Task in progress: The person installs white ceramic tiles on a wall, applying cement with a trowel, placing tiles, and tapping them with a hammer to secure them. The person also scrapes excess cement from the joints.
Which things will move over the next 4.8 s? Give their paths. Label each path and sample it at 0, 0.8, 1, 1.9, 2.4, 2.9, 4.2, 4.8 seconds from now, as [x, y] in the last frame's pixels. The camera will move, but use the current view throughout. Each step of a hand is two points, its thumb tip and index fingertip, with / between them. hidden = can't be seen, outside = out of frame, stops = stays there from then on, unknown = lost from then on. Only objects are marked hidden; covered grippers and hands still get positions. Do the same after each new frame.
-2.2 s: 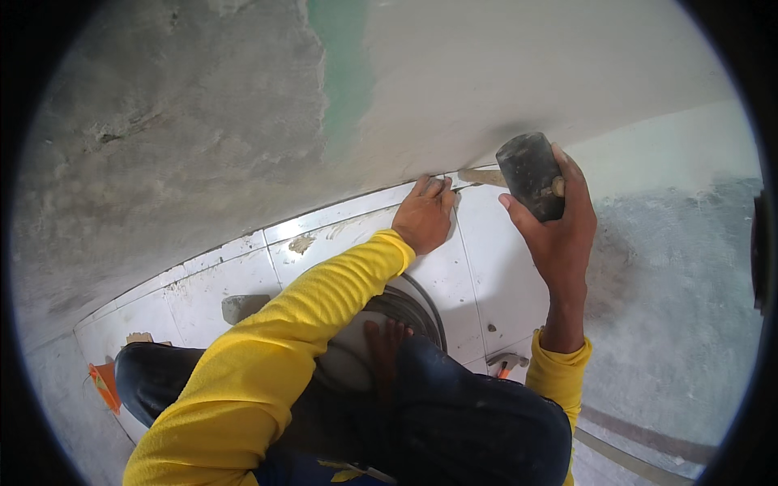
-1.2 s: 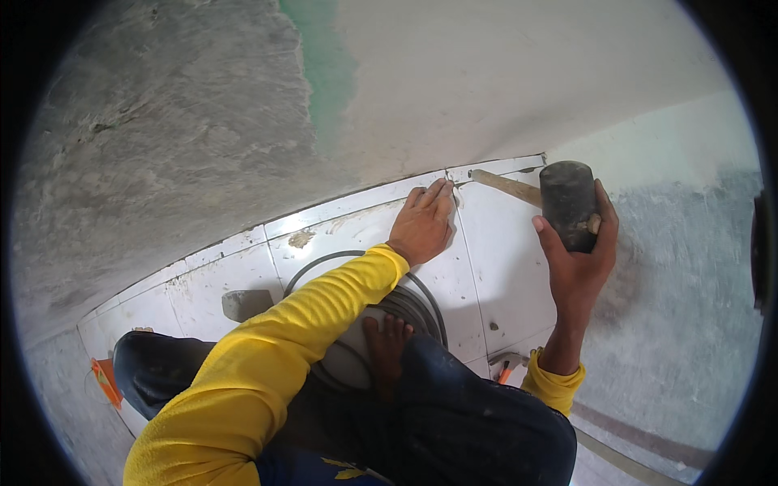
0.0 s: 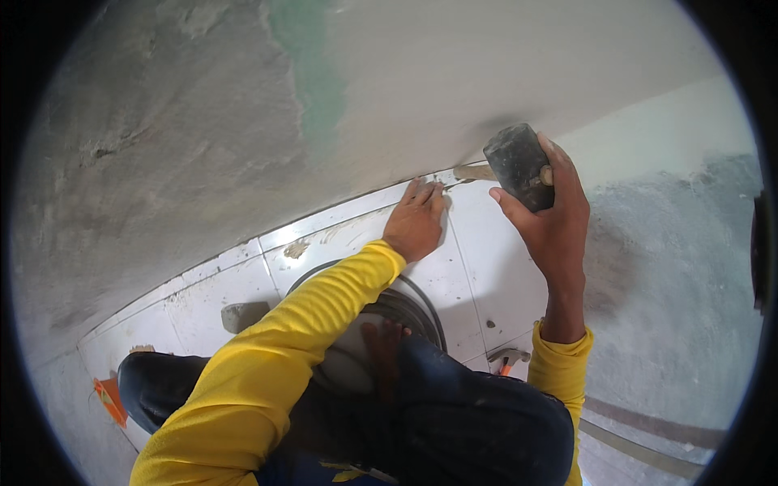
black rubber mallet with wooden handle: [515, 169] [589, 156] [582, 154] [570, 151] [581, 154] [571, 152] [569, 160] [543, 168]
left hand: [435, 217]/[438, 189] [434, 204]/[439, 176] [433, 206]/[440, 178] [433, 209]/[443, 177] [463, 206]/[469, 178] [469, 200]/[473, 167] [465, 205]/[471, 169] [427, 216]/[436, 181]
right hand: [502, 194]/[544, 140] [572, 167]/[614, 141] [560, 162]/[602, 133] [546, 161]/[587, 128] [556, 164]/[599, 131] [546, 165]/[585, 127] [549, 172]/[590, 137] [526, 188]/[572, 144]

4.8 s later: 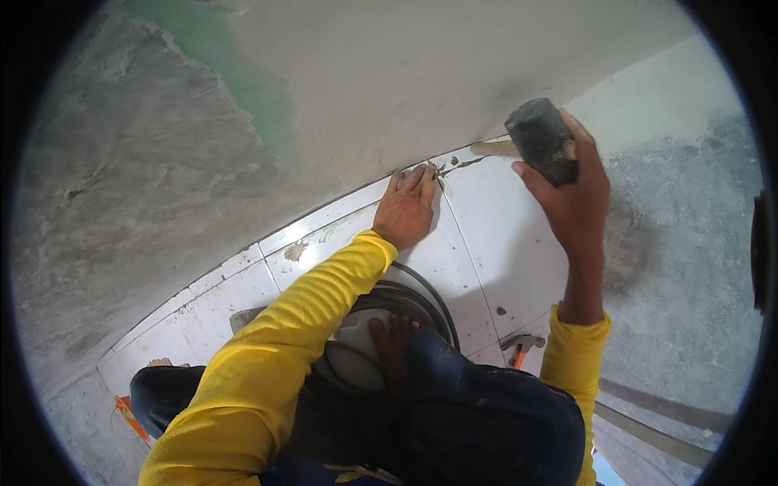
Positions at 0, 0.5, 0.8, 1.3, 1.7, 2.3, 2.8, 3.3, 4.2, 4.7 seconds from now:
black rubber mallet with wooden handle: [537, 143] [527, 137] [510, 144] [518, 146] [535, 153] [537, 168] [587, 190] [574, 290] [510, 299] [481, 289]
left hand: [426, 205]/[431, 168] [432, 197]/[431, 177] [432, 196]/[432, 174] [432, 196]/[430, 173] [425, 198]/[431, 167] [421, 195]/[428, 165] [420, 192]/[427, 163] [409, 183]/[419, 164] [270, 301]/[275, 284] [242, 390]/[241, 357]
right hand: [521, 166]/[565, 114] [516, 161]/[555, 107] [510, 163]/[549, 106] [505, 165]/[542, 105] [509, 174]/[550, 115] [502, 182]/[547, 124] [530, 196]/[582, 146] [563, 285]/[579, 268] [518, 291]/[531, 286] [516, 169]/[517, 148]

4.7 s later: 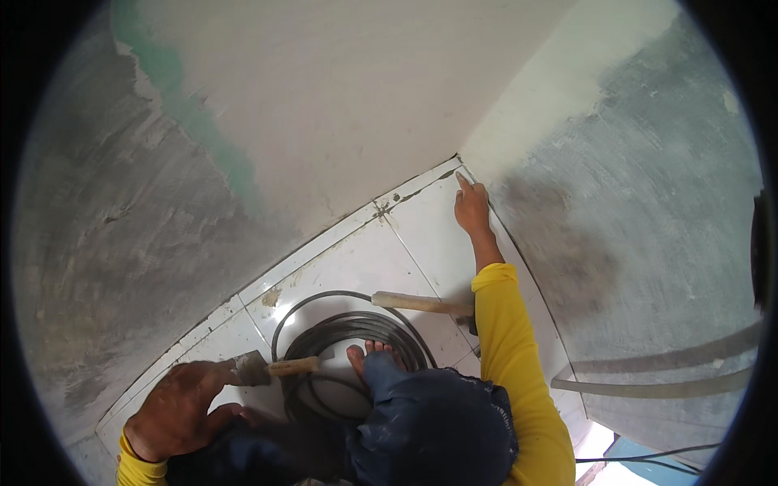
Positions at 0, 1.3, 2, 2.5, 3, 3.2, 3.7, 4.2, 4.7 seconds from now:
left hand: [234, 412]/[231, 380] [226, 385]/[225, 350] [226, 381]/[225, 346] [225, 382]/[224, 347] [224, 383]/[224, 347] [223, 384]/[222, 347] stops
right hand: [459, 194]/[458, 175] [460, 190]/[455, 180] [462, 182]/[462, 170] [466, 182]/[462, 171] [450, 194]/[441, 184] [468, 183]/[465, 170] [469, 189]/[467, 177] [458, 188]/[452, 173] [426, 212]/[419, 198]

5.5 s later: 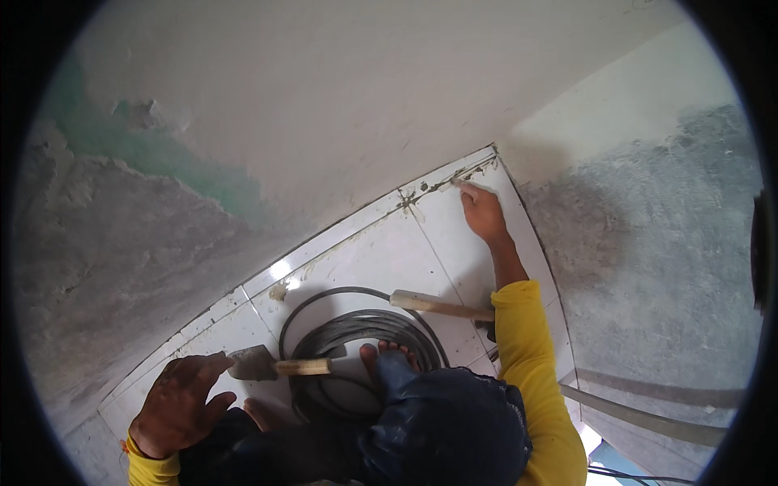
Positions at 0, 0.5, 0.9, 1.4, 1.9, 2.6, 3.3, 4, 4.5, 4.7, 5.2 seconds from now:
left hand: [229, 403]/[225, 364] [229, 403]/[225, 365] [228, 405]/[223, 365] [228, 405]/[225, 365] [226, 405]/[222, 365] [224, 410]/[220, 370] [221, 410]/[216, 371] [217, 410]/[213, 374] stops
right hand: [467, 192]/[461, 177] [485, 183]/[481, 169] [465, 186]/[457, 175] [471, 168]/[477, 158] [483, 163]/[484, 151] [473, 171]/[472, 160] [462, 184]/[460, 167] [430, 219]/[425, 198] [435, 215]/[438, 194] [429, 220]/[425, 198] [441, 211]/[441, 192]

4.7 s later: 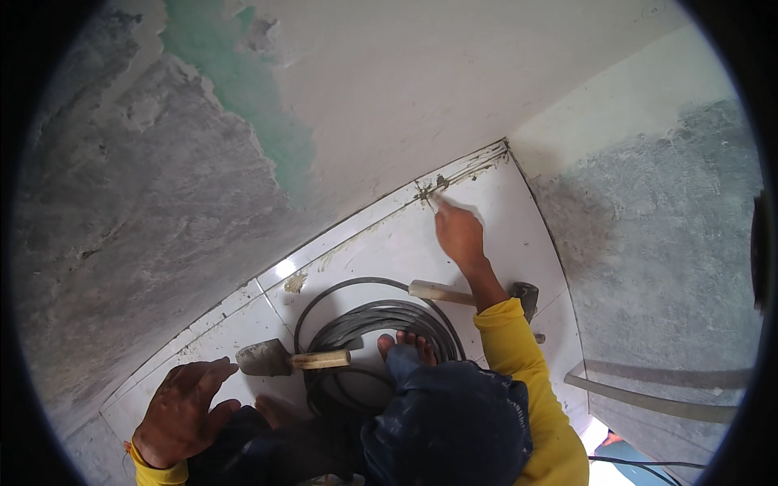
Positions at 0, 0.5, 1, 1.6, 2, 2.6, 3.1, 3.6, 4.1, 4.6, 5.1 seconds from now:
left hand: [233, 410]/[229, 370] [234, 412]/[229, 370] [232, 408]/[229, 369] [233, 411]/[229, 375] [234, 412]/[229, 375] [235, 414]/[229, 376] [235, 416]/[228, 379] [236, 416]/[231, 378] [234, 414]/[229, 377] [254, 440]/[260, 402] [227, 485]/[222, 459]
right hand: [443, 213]/[438, 191] [454, 204]/[453, 186] [435, 216]/[430, 196] [431, 207]/[424, 187] [428, 203]/[423, 187] [446, 220]/[435, 203] [447, 218]/[436, 203] [434, 214]/[426, 199] [471, 196]/[470, 182] [403, 248]/[397, 230] [546, 413]/[542, 382]

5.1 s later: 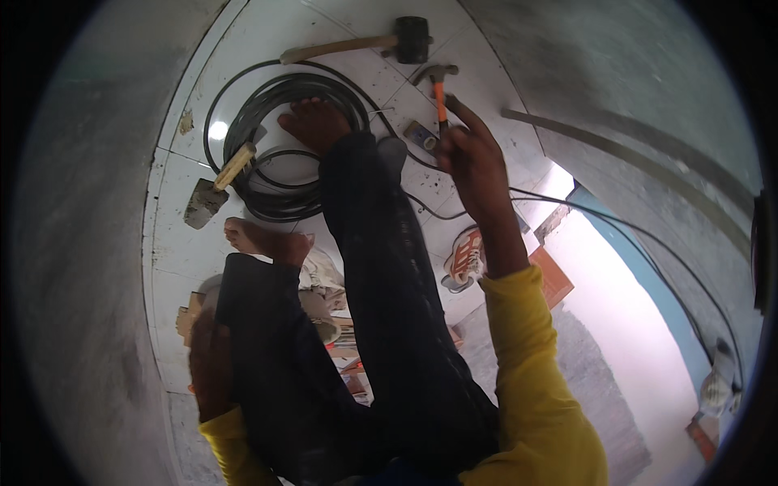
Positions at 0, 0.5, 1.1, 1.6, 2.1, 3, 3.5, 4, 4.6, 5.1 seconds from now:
bucket of wet cement with a trowel in it: [316, 318] [316, 318] [316, 318] [316, 318] [316, 318] [302, 320] [329, 327] [451, 254] [458, 259] [458, 259]
left hand: [224, 331]/[212, 311] [266, 396]/[248, 376] [378, 383]/[357, 372] [453, 388]/[433, 382] [455, 375]/[443, 368] [287, 331]/[277, 326] [293, 346]/[288, 336] [399, 258]/[390, 242] [394, 358]/[373, 342] [394, 393]/[392, 376]
right hand: [453, 133]/[445, 105] [504, 293]/[500, 259] [481, 276]/[468, 235] [399, 314]/[365, 314] [348, 298]/[319, 303] [326, 315]/[328, 286] [355, 315]/[362, 278] [481, 251]/[488, 231] [460, 336]/[463, 327] [454, 369]/[457, 359]

